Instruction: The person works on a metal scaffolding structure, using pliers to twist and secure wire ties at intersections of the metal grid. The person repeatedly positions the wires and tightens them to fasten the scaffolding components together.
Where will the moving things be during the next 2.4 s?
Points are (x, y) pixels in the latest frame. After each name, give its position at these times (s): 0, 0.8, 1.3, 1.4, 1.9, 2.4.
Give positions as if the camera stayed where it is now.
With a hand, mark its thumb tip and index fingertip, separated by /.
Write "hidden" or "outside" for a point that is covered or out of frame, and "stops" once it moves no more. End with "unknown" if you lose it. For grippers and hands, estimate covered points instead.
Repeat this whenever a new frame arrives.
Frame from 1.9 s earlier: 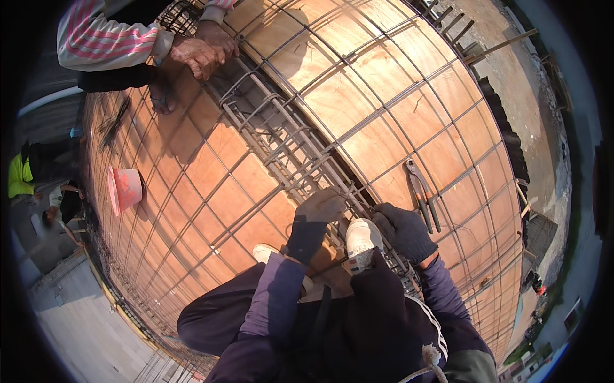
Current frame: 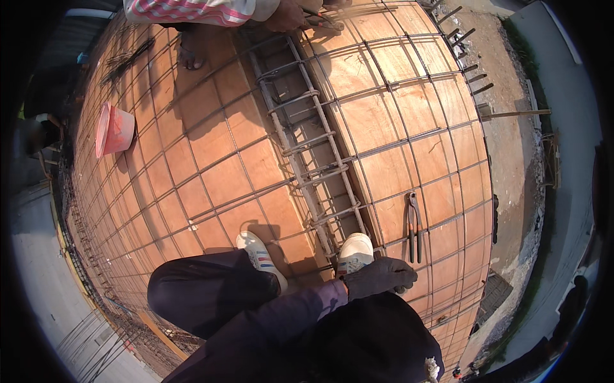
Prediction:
left hand: (413, 280)/(412, 276) (388, 224)/(381, 218) (397, 213)/(391, 196) (398, 201)/(395, 187) (382, 149)/(383, 145) (386, 152)/(386, 148)

